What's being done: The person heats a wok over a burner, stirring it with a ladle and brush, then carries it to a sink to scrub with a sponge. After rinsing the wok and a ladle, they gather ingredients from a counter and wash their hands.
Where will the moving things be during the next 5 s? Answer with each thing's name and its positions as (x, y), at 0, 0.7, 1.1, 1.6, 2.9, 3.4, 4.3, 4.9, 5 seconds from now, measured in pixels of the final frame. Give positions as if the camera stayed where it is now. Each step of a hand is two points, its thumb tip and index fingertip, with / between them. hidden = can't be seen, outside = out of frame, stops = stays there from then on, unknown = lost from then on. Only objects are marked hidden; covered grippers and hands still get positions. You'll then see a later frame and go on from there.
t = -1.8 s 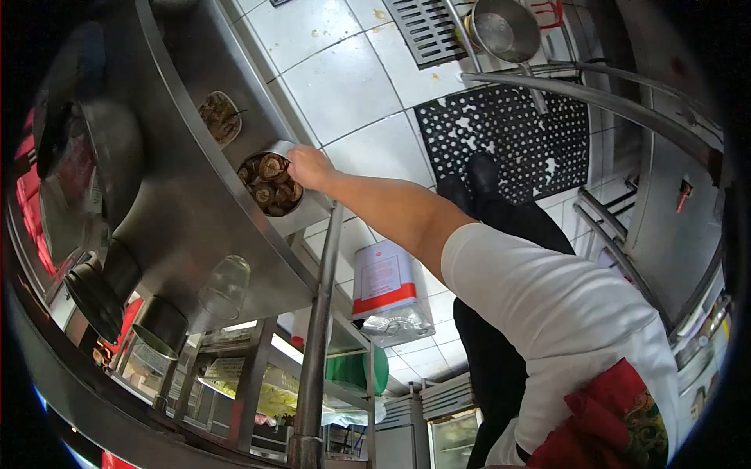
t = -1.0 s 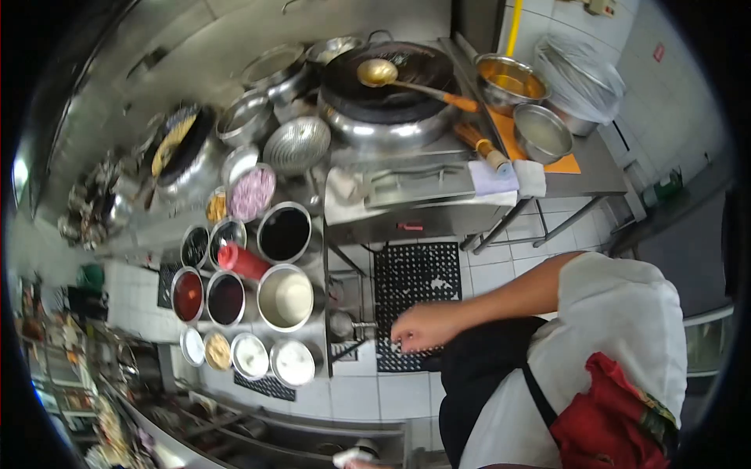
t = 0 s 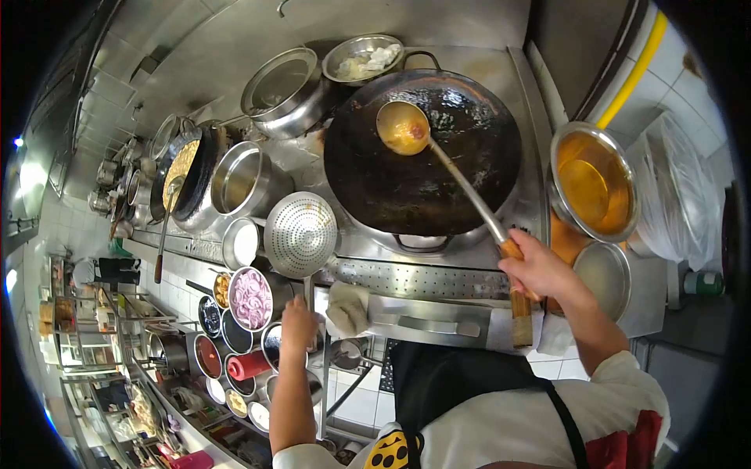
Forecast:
steel ladle with orange wooden handle: (455, 174) (282, 95) (278, 73) (443, 71) (280, 90) (332, 86) (430, 99) (278, 89) (271, 87)
perforated steel skimmer: (300, 234) (274, 247) (276, 176) (376, 111) (312, 234) (296, 231) stops
left hand: (312, 315)/(299, 295) (286, 350)/(285, 338) (267, 293)/(268, 287) (361, 176)/(360, 183) (303, 311)/(310, 308) (306, 353)/(283, 332) (428, 276)/(420, 257) (430, 254)/(422, 251) (429, 254)/(421, 250)
right hand: (497, 262)/(492, 248) (283, 120)/(284, 122) (264, 74)/(274, 75) (475, 107)/(485, 113) (273, 94)/(285, 91) (328, 96)/(319, 116) (468, 215)/(475, 193) (267, 86)/(277, 83) (260, 77)/(271, 75)

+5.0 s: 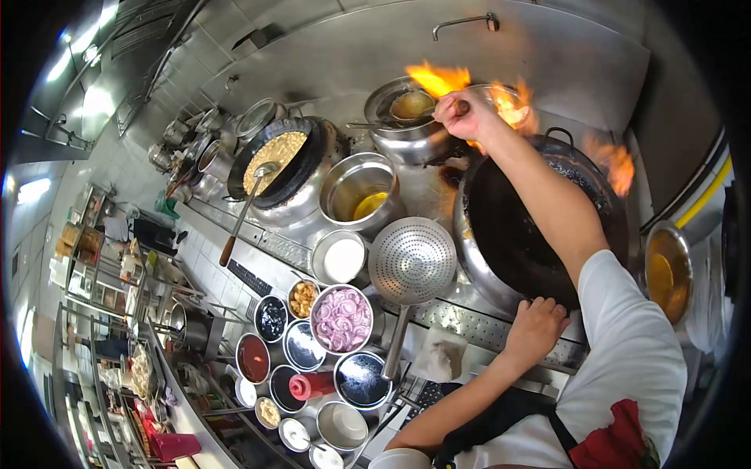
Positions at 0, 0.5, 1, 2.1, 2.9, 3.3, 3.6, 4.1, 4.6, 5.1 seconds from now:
steel ladle with orange wooden handle: (431, 109) (497, 138) (550, 263) (539, 242) (538, 248) (540, 229) (549, 221) (553, 215) (500, 242) (511, 202)
bamboo wok brush: (594, 361) (594, 361) (600, 338) (555, 216) (577, 206) (569, 201) (574, 192) (581, 190) (581, 185) (596, 165)
left hand: (567, 320)/(559, 316) (519, 236)/(535, 233) (558, 265)/(559, 264) (500, 252)/(483, 246) (506, 254)/(485, 248) (518, 234)/(495, 220) (522, 230)/(500, 211) (534, 216)/(507, 196) (425, 282)/(414, 275) (463, 269)/(450, 257)
right hand: (443, 97)/(455, 100) (542, 148)/(539, 154) (579, 375)/(588, 366) (595, 249)/(592, 239) (618, 257)/(613, 248) (596, 240)/(594, 238) (601, 238)/(599, 235) (607, 240)/(604, 229) (634, 230)/(628, 215) (635, 239)/(634, 211)

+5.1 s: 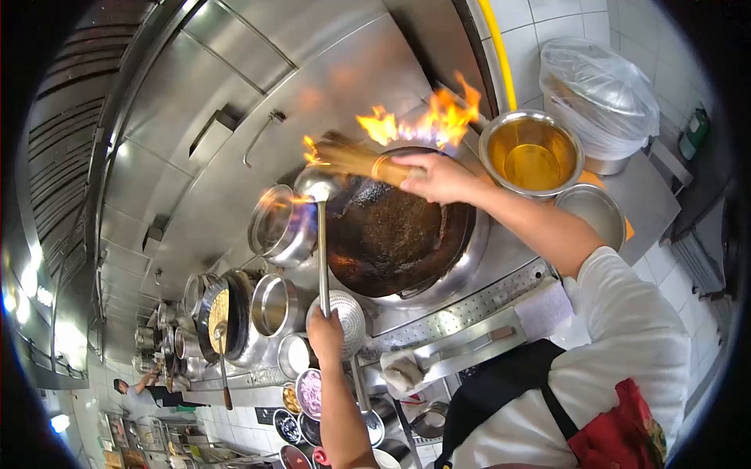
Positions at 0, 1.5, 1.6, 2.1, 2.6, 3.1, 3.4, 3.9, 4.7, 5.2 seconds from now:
steel ladle with orange wooden handle: (323, 252) (376, 194) (417, 204) (537, 191) (530, 142) stops
bamboo wok brush: (373, 165) (446, 187) (494, 139) (388, 204) (370, 215) (386, 267) (376, 270) (398, 200) (364, 245) (414, 218)
left hand: (334, 312)/(323, 311) (404, 222)/(412, 237) (449, 226)/(451, 240) (560, 211)/(552, 215) (435, 288)/(420, 287) (425, 290)/(416, 294) (429, 287)/(420, 292) (446, 349)/(424, 329) (417, 427)/(408, 419) (446, 402)/(440, 397)
right hand: (410, 190)/(401, 171) (479, 199)/(470, 191) (518, 165)/(510, 156) (423, 201)/(412, 181) (395, 214)/(398, 209) (406, 258)/(401, 250) (397, 258)/(398, 250) (427, 206)/(426, 200) (389, 246)/(387, 239) (440, 213)/(440, 208)

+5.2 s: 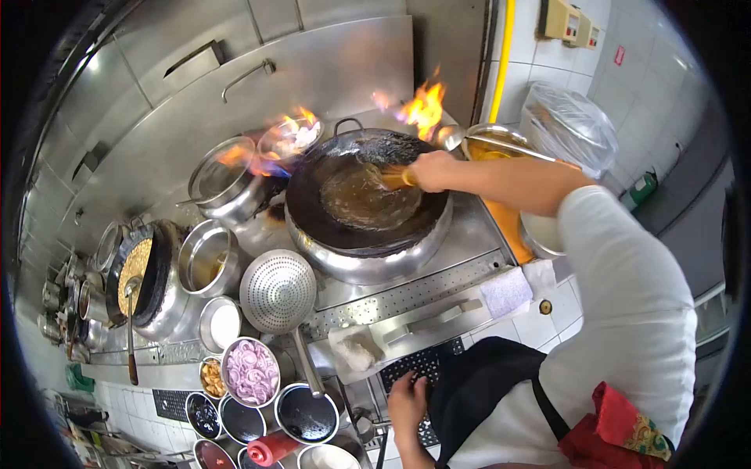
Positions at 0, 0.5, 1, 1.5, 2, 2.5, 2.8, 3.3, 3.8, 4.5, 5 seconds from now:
black two-handled wok: (367, 193) (367, 193) (367, 193) (367, 193) (368, 192) (368, 191) (367, 191) (367, 192) (370, 202) (247, 187) (209, 155)
bamboo wok brush: (401, 177) (399, 151) (355, 174) (365, 217) (421, 159) (377, 160) (379, 136) (344, 111) (448, 104) (485, 248) (484, 253)
crumpled off-white cloth: (356, 348) (356, 348) (357, 343) (397, 258) (401, 255) (402, 254) (403, 254) (402, 254) (392, 283) (267, 242) (218, 176)
left hand: (419, 379)/(408, 375) (357, 347)/(334, 354) (355, 350)/(349, 348) (364, 245)/(394, 242) (392, 239)/(403, 237) (392, 239)/(406, 237) (392, 239)/(406, 238) (392, 239)/(408, 240) (382, 266)/(393, 256) (256, 224)/(262, 220) (218, 168)/(217, 177)
right hand: (431, 176)/(428, 174) (421, 155)/(419, 152) (397, 167)/(391, 167) (410, 202)/(399, 197) (441, 153)/(439, 152) (408, 161)/(400, 157) (403, 127)/(396, 123) (351, 103)/(358, 106) (496, 124)/(488, 106) (506, 265)/(508, 252) (499, 270)/(507, 257)

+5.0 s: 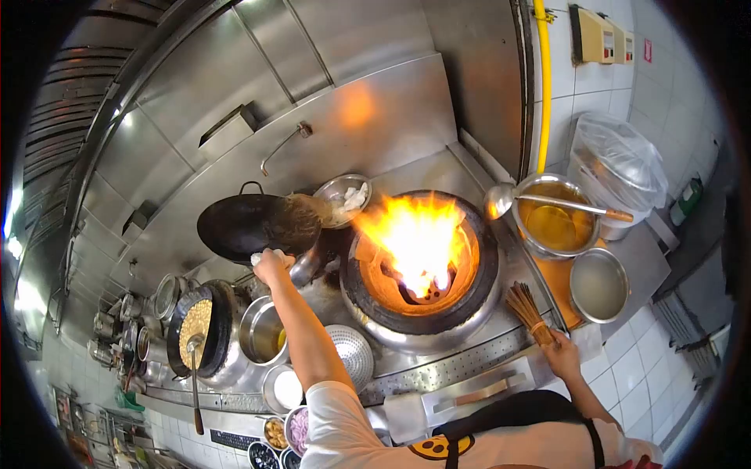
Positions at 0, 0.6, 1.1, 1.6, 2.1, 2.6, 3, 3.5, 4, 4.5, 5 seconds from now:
black two-handled wok: (258, 227) (261, 183) (325, 253) (425, 279) (421, 268) stops
steel ladle with orange wooden handle: (561, 204) (561, 204) (557, 203) (550, 197) (296, 222) (296, 224) (362, 181) (338, 184) (265, 248) (248, 229) (283, 241)
crumpled off-white cloth: (270, 258) (284, 202) (325, 324) (442, 362) (432, 386) (402, 414) stops
left hand: (269, 251)/(269, 258) (289, 204)/(274, 213) (301, 308)/(311, 304) (433, 350)/(435, 345) (422, 373)/(425, 367) (404, 404)/(403, 400) stops
right hand: (544, 347)/(553, 331) (538, 348)/(544, 323) (618, 223)/(613, 209) (606, 228)/(606, 220) (319, 254)/(322, 256) (289, 221)/(295, 220) (350, 187)/(355, 184) (354, 213)/(355, 208) (249, 249)/(254, 246) (252, 261)/(252, 261) (273, 247)/(279, 243)

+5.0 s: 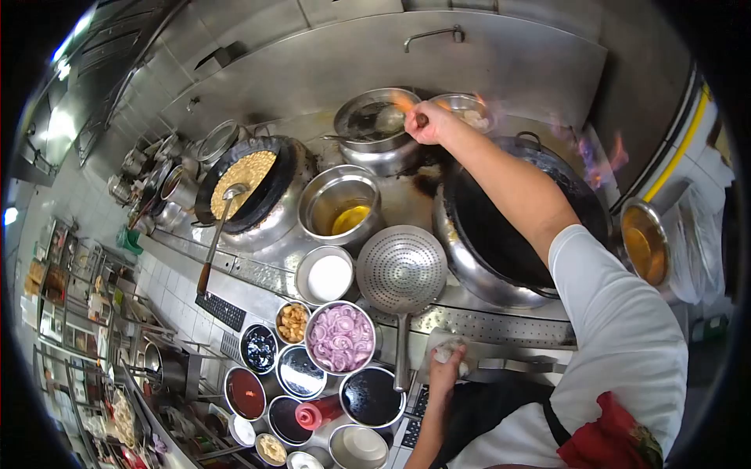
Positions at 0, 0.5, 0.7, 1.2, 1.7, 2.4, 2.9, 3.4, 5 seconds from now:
black two-handled wok: (526, 217) (526, 217) (526, 217) (526, 217) (526, 217) (526, 217) (526, 217) (526, 220) (683, 406)
steel ladle with orange wooden handle: (402, 120) (440, 116) (429, 110) (405, 120) (542, 106) (668, 200) (587, 263) (587, 274) hidden
crumpled off-white cloth: (448, 354) (451, 351) (452, 352) (452, 353) (458, 353) (485, 354) (539, 308) (543, 307) hidden
left hand: (463, 348)/(452, 344) (464, 347)/(453, 343) (463, 349)/(452, 344) (463, 348)/(453, 343) (468, 347)/(457, 340) (477, 341)/(480, 336) (536, 276)/(541, 288) (547, 287)/(552, 290) unknown
right hand: (407, 115)/(416, 114) (457, 120)/(460, 119) (446, 139)/(446, 141) (431, 97)/(441, 101) (552, 104)/(559, 107) (687, 263)/(687, 240) (622, 327)/(622, 300) (470, 393)/(469, 385) unknown

